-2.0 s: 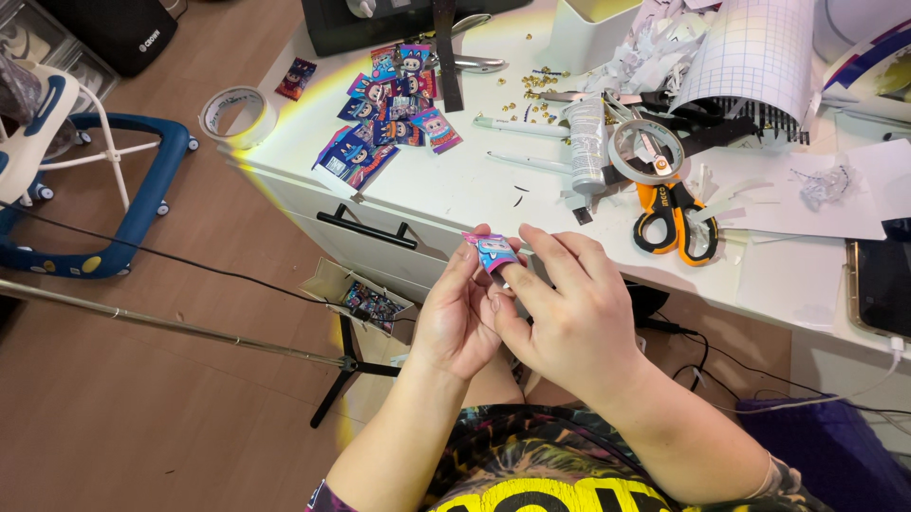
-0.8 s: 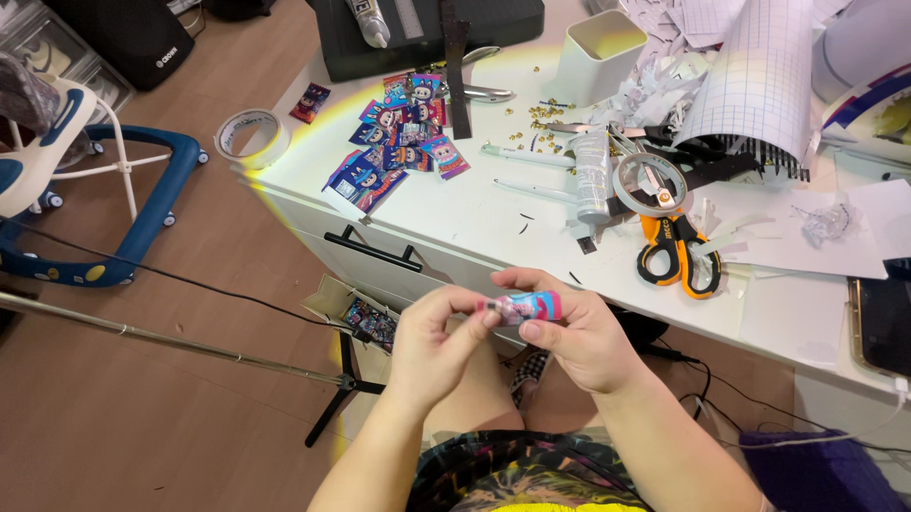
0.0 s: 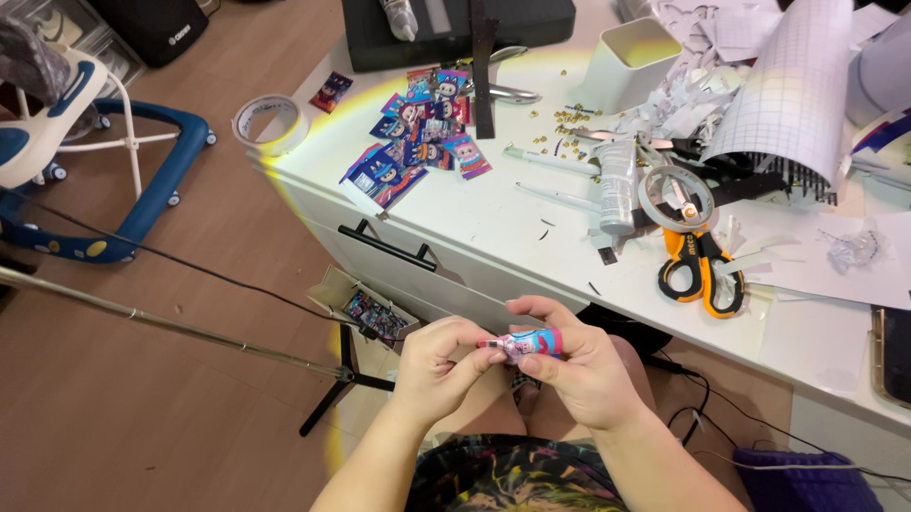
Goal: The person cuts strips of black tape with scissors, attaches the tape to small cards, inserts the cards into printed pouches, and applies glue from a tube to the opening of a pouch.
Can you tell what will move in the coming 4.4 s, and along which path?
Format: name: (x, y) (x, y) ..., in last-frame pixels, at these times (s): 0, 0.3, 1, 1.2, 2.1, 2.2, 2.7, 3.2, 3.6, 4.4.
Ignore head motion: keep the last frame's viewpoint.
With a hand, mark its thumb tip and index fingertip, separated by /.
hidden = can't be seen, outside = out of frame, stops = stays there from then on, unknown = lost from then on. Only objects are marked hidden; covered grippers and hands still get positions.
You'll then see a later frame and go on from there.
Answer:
small blue and pink printed pouch: (527, 343) (482, 343) (489, 357) (508, 365) (455, 321) (466, 327) (475, 352) (445, 333) (470, 383) (477, 393)
silver E6000 glue tube: (616, 185) (616, 185) (616, 185) (616, 185) (616, 185) (614, 178) (642, 154) (693, 246) (648, 422) (628, 490)
left hand: (500, 351)/(496, 350) (462, 333)/(467, 329) (473, 352)/(485, 340) (490, 371)/(491, 351) (429, 309)/(447, 319) (441, 318)/(458, 321) (452, 336)/(465, 343) (430, 363)/(428, 362) (457, 415)/(458, 348) (483, 412)/(480, 369)
right hand: (522, 360)/(510, 349) (509, 396)/(529, 310) (493, 397)/(534, 363) (503, 382)/(513, 364) (607, 246)/(615, 228) (606, 194)/(635, 181) (644, 162)/(663, 145) (664, 251)/(682, 211) (610, 409)/(633, 358) (659, 491)/(604, 420)

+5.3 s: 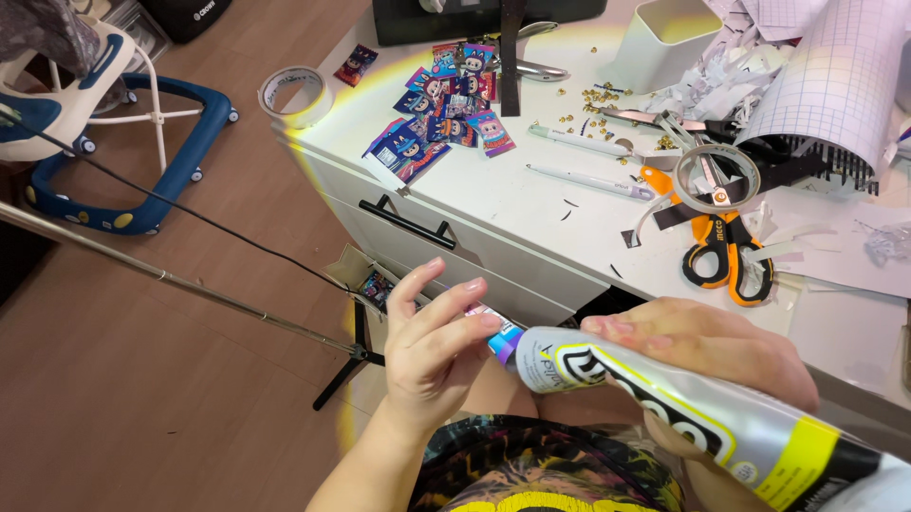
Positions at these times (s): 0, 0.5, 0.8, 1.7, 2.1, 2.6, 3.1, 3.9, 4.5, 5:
small blue and pink printed pouch: (500, 336) (508, 329) (510, 319) (506, 326) (505, 325) (515, 333) (518, 345) (499, 327) (517, 310) (520, 299)
silver E6000 glue tube: (697, 408) (702, 386) (684, 375) (659, 349) (641, 341) (664, 346) (663, 360) (671, 382) (694, 359) (669, 331)
left hand: (486, 328)/(493, 321) (476, 322)/(498, 314) (474, 311)/(497, 303) (515, 339)/(508, 310) (516, 344)/(508, 308) (515, 357)/(519, 317) (517, 367)/(522, 321) (518, 343)/(509, 313) (484, 306)/(504, 295) (518, 305)/(515, 286)
right hand: (643, 405)/(647, 344) (636, 378)/(648, 324) (641, 382)/(633, 316) (621, 345)/(626, 301) (622, 335)/(604, 294) (635, 344)/(625, 297) (639, 344)/(615, 304) (645, 385)/(624, 328) (642, 359)/(650, 300) (630, 323)/(634, 282)

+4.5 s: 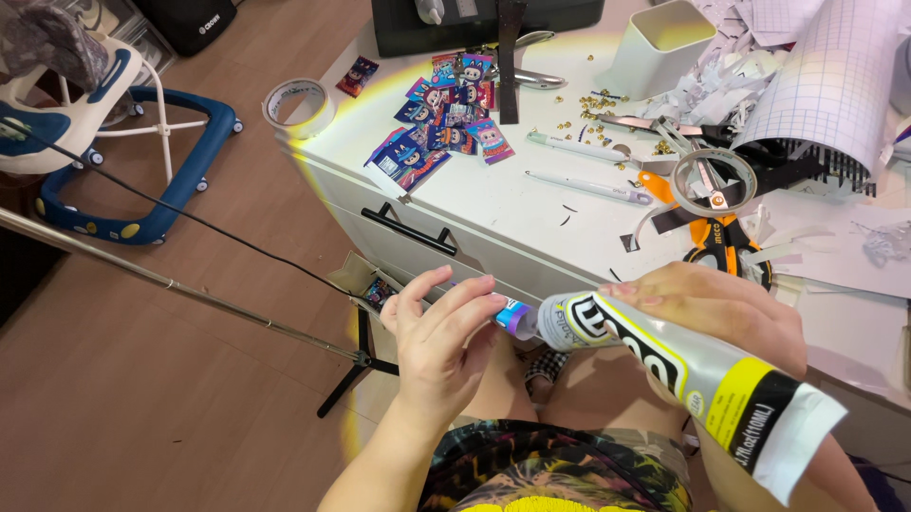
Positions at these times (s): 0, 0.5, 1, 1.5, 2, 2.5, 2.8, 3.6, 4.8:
small blue and pink printed pouch: (512, 316) (516, 305) (518, 307) (524, 308) (528, 298) (471, 294) (439, 291) (446, 305) (520, 369)
silver E6000 glue tube: (680, 363) (656, 335) (640, 307) (657, 318) (671, 298) (792, 239) (819, 268) (746, 252) (714, 136)
left hand: (480, 312)/(500, 301) (515, 311)/(511, 292) (531, 327)/(523, 291) (539, 332)/(532, 291) (529, 310)/(527, 282) (479, 315)/(466, 281) (451, 313)/(436, 281) (457, 324)/(442, 292) (511, 384)/(520, 327)
right hand: (632, 363)/(640, 305) (622, 327)/(626, 287) (621, 297)/(621, 273) (620, 313)/(610, 277) (610, 277)/(630, 292) (778, 230)/(796, 216) (828, 263)/(814, 222) (733, 255)/(737, 233) (726, 154)/(741, 139)

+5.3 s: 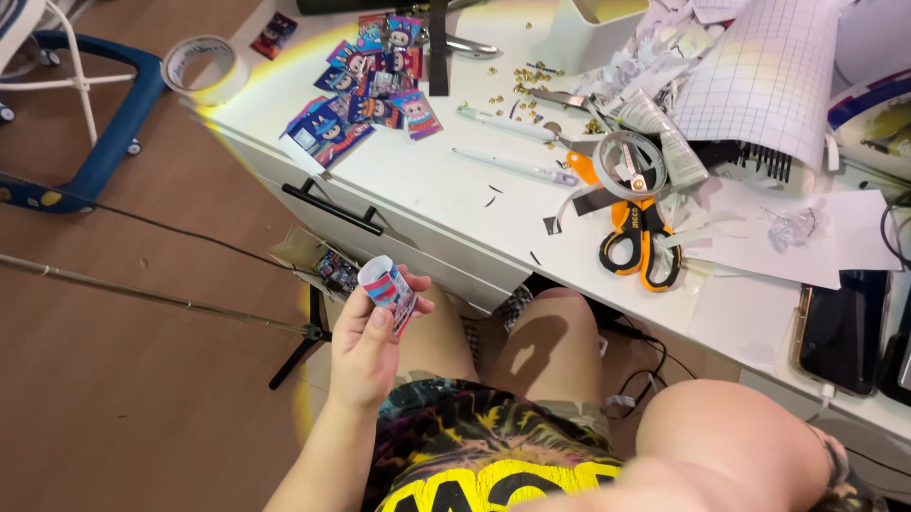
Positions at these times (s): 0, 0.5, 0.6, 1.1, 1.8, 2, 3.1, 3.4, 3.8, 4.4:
small blue and pink printed pouch: (387, 290) (395, 283) (406, 279) (457, 320) (472, 284) (477, 271) (531, 324) (526, 300) (518, 293) (519, 288)
left hand: (384, 310)/(402, 270) (386, 301)/(406, 259) (403, 303)/(426, 265) (437, 336)/(469, 309) (452, 304)/(485, 295) (458, 291)/(479, 295) (508, 356)/(537, 325) (505, 335)/(537, 307) (499, 331)/(528, 298) (500, 322)/(530, 294)

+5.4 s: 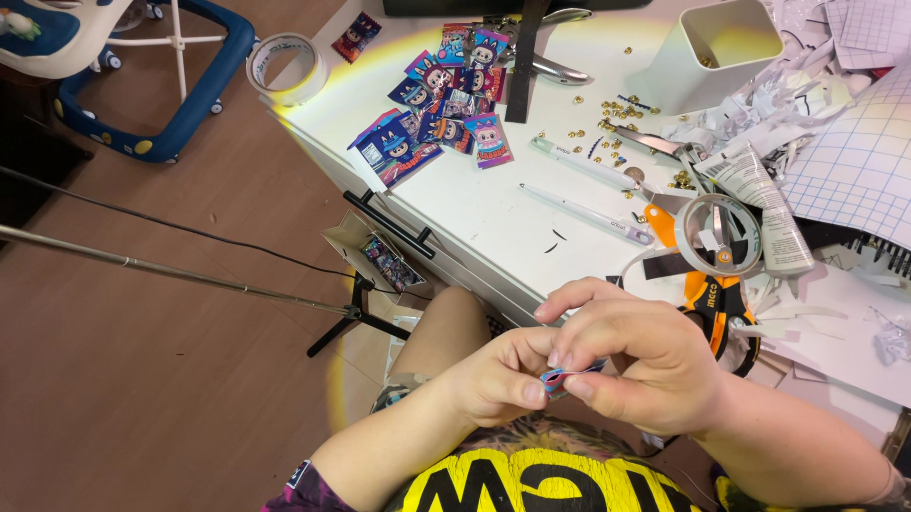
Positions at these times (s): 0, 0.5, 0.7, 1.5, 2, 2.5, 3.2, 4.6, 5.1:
small blue and pink printed pouch: (564, 377) (559, 367) (562, 374) (563, 369) (563, 362) (559, 346) (563, 374) (536, 324) (532, 326)
left hand: (544, 397)/(584, 373) (555, 375)/(551, 355) (554, 375)/(553, 365) (544, 381)/(541, 374) (543, 369)/(543, 363) (533, 354)/(535, 351) (551, 385)/(549, 380) (516, 324)/(517, 317) (512, 312)/(507, 313)
right hand: (571, 379)/(569, 369) (573, 371)/(575, 363) (573, 375)/(573, 371) (578, 375)/(577, 366) (583, 367)/(580, 361) (571, 358)/(576, 346) (575, 380)/(567, 377) (539, 318)/(547, 310) (538, 319)/(542, 311)

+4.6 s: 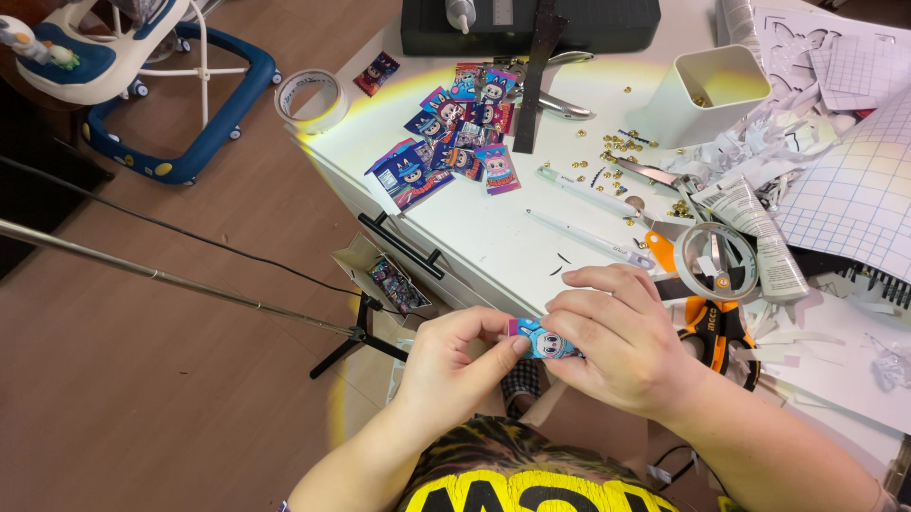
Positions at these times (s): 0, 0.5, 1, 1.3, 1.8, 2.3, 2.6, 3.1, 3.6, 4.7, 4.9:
small blue and pink printed pouch: (542, 340) (538, 340) (551, 322) (550, 321) (544, 323) (545, 328) (545, 330) (545, 295) (541, 339) (533, 334) (536, 341)
left hand: (523, 339)/(524, 333) (519, 327)/(514, 328) (527, 332)/(522, 335) (530, 334)/(525, 326) (522, 311)/(519, 308) (528, 320)/(519, 315) (523, 312)/(521, 316) (523, 305)/(518, 299) (536, 329)/(527, 332) (525, 320)/(520, 311) (536, 317)/(535, 311)
right hand: (545, 333)/(552, 325) (544, 334)/(548, 326) (537, 317)/(555, 300) (538, 313)/(551, 301) (527, 322)/(541, 299) (533, 327)/(543, 311) (532, 329)/(544, 313) (529, 323)/(555, 277) (549, 331)/(549, 337) (549, 316)/(554, 318) (546, 317)/(544, 314)

